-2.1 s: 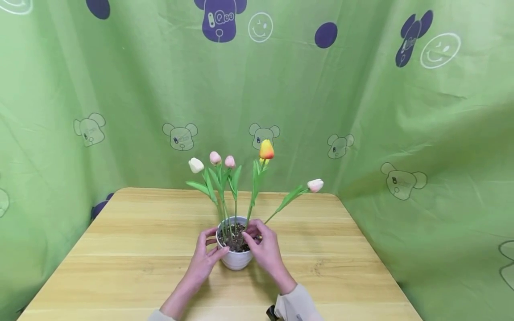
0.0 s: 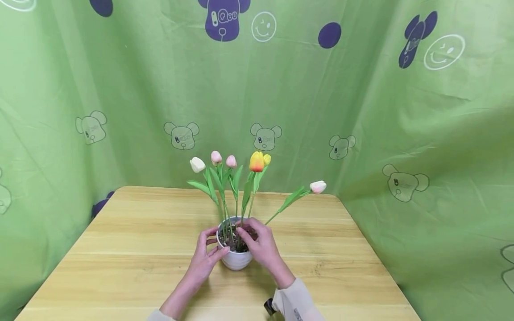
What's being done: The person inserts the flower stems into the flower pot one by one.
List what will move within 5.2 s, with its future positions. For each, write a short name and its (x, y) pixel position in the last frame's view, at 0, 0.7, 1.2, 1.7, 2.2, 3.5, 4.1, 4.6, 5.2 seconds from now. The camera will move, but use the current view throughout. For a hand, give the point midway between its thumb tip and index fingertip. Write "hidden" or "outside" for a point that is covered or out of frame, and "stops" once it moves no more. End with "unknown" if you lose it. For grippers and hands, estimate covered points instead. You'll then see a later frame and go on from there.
orange and yellow artificial tulip: (248, 191) (245, 200) (240, 200) (238, 202) (241, 199) (240, 201) (237, 199) (243, 196) (237, 196)

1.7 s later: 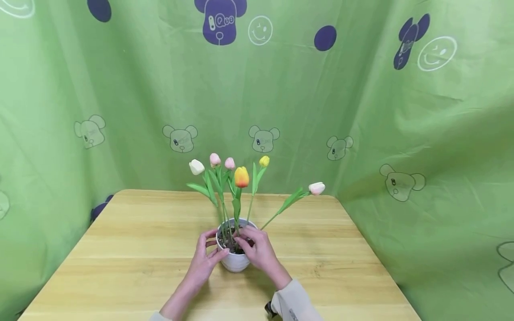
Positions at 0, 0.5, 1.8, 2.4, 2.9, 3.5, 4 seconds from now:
right hand: (248, 236) (246, 236) (249, 231) (248, 229) (248, 227) (248, 228) (257, 228)

